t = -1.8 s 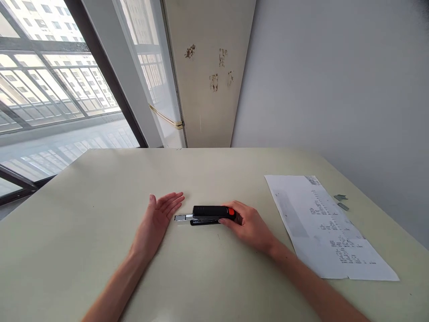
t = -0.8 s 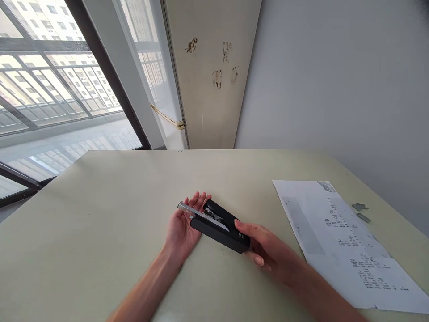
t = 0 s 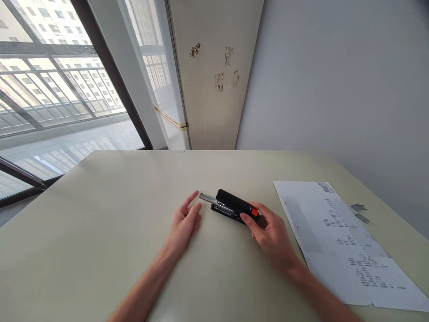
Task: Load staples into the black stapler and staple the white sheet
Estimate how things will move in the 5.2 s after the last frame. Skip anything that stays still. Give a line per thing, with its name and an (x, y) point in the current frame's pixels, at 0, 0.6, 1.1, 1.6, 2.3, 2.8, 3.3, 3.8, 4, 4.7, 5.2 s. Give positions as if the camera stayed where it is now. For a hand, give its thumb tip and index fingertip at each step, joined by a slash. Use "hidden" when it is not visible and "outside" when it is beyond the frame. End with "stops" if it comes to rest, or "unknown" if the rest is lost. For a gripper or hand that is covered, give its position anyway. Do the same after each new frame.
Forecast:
black stapler: (235, 207) (232, 211) (231, 210) (231, 210) (231, 210) (232, 211) (231, 217) (189, 176) (184, 167) stops
strip of staples: hidden hidden (221, 250) (259, 206) (287, 201) (307, 207) stops
left hand: (205, 203)/(201, 191) (202, 207)/(207, 208) (215, 220)/(231, 222) (216, 220)/(231, 224) (221, 221)/(216, 235) (204, 207)/(204, 201) (220, 224)/(214, 203) (187, 182)/(178, 174) (180, 173)/(173, 167) (174, 189)/(173, 187) (184, 195)/(184, 196)
right hand: (241, 213)/(241, 210) (242, 215)/(246, 205) (224, 253)/(222, 246) (261, 210)/(259, 207) (289, 205)/(287, 201) (250, 223)/(247, 210) (251, 225)/(245, 214) (254, 224)/(249, 211) (254, 223)/(248, 212) (251, 226)/(245, 221) (252, 225)/(244, 225)

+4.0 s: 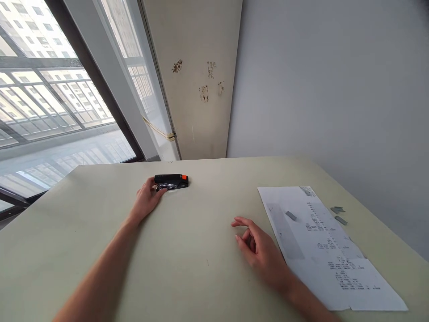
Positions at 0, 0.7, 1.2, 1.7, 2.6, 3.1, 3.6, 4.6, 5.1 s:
white printed sheet: (317, 244) (317, 244) (317, 244) (317, 244) (317, 244) (317, 244) (316, 242) (262, 262) (191, 263)
left hand: (167, 188)/(161, 181) (160, 206)/(160, 203) (170, 211)/(171, 211) (171, 210)/(172, 211) (171, 211)/(172, 211) (171, 211)/(172, 210) (171, 211)/(173, 211) (222, 254)/(233, 239) (170, 251)/(167, 239)
right hand: (239, 237)/(234, 224) (236, 239)/(230, 235) (236, 239)/(230, 239) (237, 238)/(230, 238) (238, 239)/(230, 238) (242, 231)/(236, 234) (266, 217)/(263, 219) (248, 236)/(247, 247) (248, 228)/(246, 239)

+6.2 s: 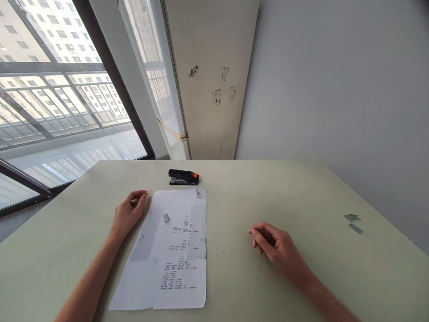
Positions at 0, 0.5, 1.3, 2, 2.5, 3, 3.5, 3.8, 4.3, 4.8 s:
black stapler: (184, 177) (184, 177) (184, 177) (184, 177) (184, 177) (185, 175) (232, 207) (259, 237) (257, 241) (254, 241)
left hand: (147, 197)/(147, 196) (149, 200)/(149, 202) (150, 200)/(150, 201) (151, 200)/(150, 200) (166, 185)/(164, 178) (185, 174)/(184, 170) (231, 211)/(225, 202) (260, 245)/(256, 236) (242, 253)/(242, 230) (237, 252)/(236, 242)
right hand: (252, 230)/(252, 241) (251, 230)/(251, 241) (251, 228)/(250, 239) (252, 228)/(250, 238) (251, 228)/(249, 238) (252, 228)/(250, 237) (270, 212)/(265, 219) (277, 208)/(271, 214) (272, 212)/(264, 214) (265, 220)/(257, 225)

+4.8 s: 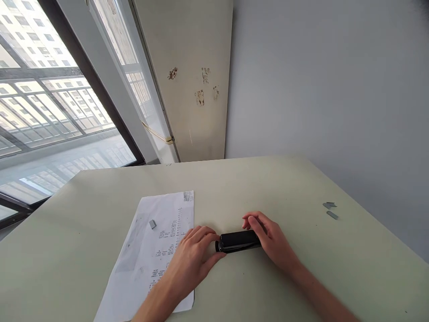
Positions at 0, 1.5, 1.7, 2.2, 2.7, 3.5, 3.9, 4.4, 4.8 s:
white printed sheet: (157, 252) (157, 252) (161, 254) (168, 254) (161, 260) stops
strip of staples: (153, 224) (153, 224) (156, 226) (157, 231) (175, 236) (211, 247) stops
left hand: (224, 253)/(222, 244) (150, 227)/(157, 220) (154, 229)/(157, 225) (158, 235)/(158, 230) (158, 235)/(158, 231) (204, 252)/(209, 249) stops
right hand: (248, 218)/(243, 224) (233, 251)/(234, 243) stops

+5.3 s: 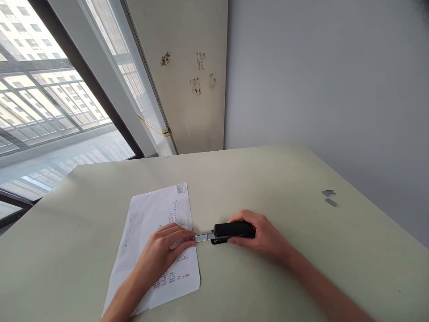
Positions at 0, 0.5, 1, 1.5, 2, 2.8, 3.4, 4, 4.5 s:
black stapler: (234, 232) (237, 242) (234, 257) (232, 257) (229, 254) (241, 223) stops
white printed sheet: (157, 247) (157, 247) (157, 247) (157, 247) (157, 247) (165, 258) (173, 273) (186, 283) (198, 286)
strip of staples: (201, 238) (213, 255) hidden hidden hidden hidden hidden hidden hidden
left hand: (193, 241)/(197, 238) (211, 260)/(211, 259) (220, 272)/(213, 263) (217, 264)/(209, 262) (207, 262)/(200, 253) (176, 197)/(173, 195) (188, 203)/(187, 204) (205, 214)/(201, 209) (211, 219)/(204, 211)
right hand: (229, 240)/(230, 230) (233, 254)/(232, 241) (230, 275)/(227, 256) (228, 274)/(225, 257) (226, 269)/(224, 250) (236, 227)/(237, 220) stops

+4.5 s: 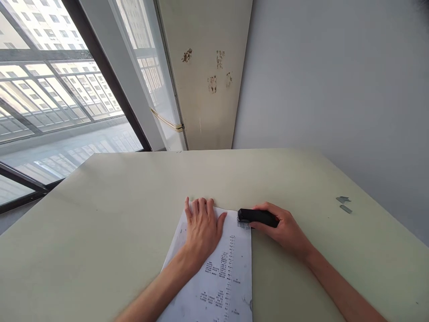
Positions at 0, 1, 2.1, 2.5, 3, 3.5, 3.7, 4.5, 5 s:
white printed sheet: (212, 274) (217, 274) (223, 285) stops
left hand: (224, 213)/(217, 204) (215, 217)/(218, 204) (221, 224)/(222, 216) stops
right hand: (250, 222)/(251, 215) (244, 203)/(237, 198) (237, 201)/(234, 207) (238, 202)/(234, 205) (238, 202)/(234, 205) (238, 203)/(234, 205) (239, 204)/(235, 204) (237, 207)/(233, 198) (237, 203)/(231, 198)

